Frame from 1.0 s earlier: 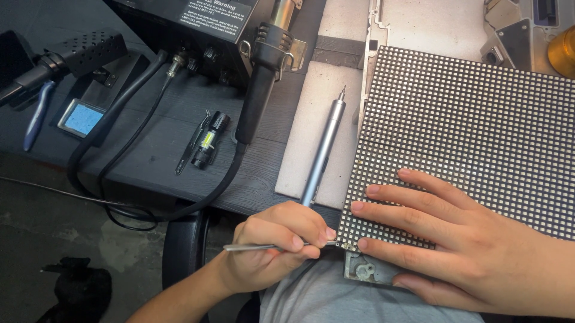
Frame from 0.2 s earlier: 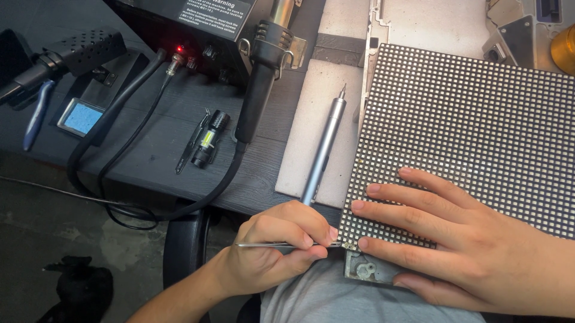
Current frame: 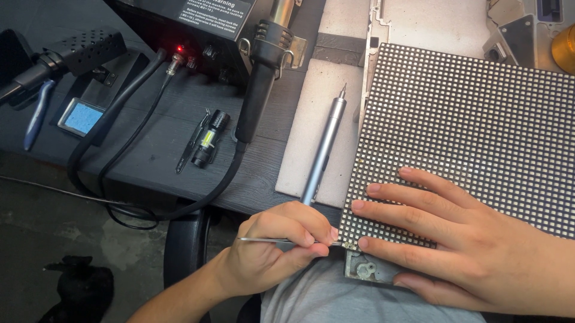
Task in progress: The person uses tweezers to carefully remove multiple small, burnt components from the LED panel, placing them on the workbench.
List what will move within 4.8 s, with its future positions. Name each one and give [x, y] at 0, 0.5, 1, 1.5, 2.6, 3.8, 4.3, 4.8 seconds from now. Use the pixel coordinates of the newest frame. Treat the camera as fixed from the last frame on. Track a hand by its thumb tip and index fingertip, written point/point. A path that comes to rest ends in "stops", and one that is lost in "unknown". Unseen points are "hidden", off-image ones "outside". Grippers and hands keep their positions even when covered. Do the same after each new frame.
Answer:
metal tweezers: [288, 241] [291, 227] [290, 221] [292, 233] [295, 220] [295, 254] [288, 261] [283, 263]
left hand: [322, 250]/[308, 243] [318, 240]/[303, 228] [314, 235]/[299, 221] [324, 246]/[309, 233] [321, 237]/[307, 223] [330, 257]/[319, 249] [328, 257]/[319, 256] [328, 257]/[309, 256]

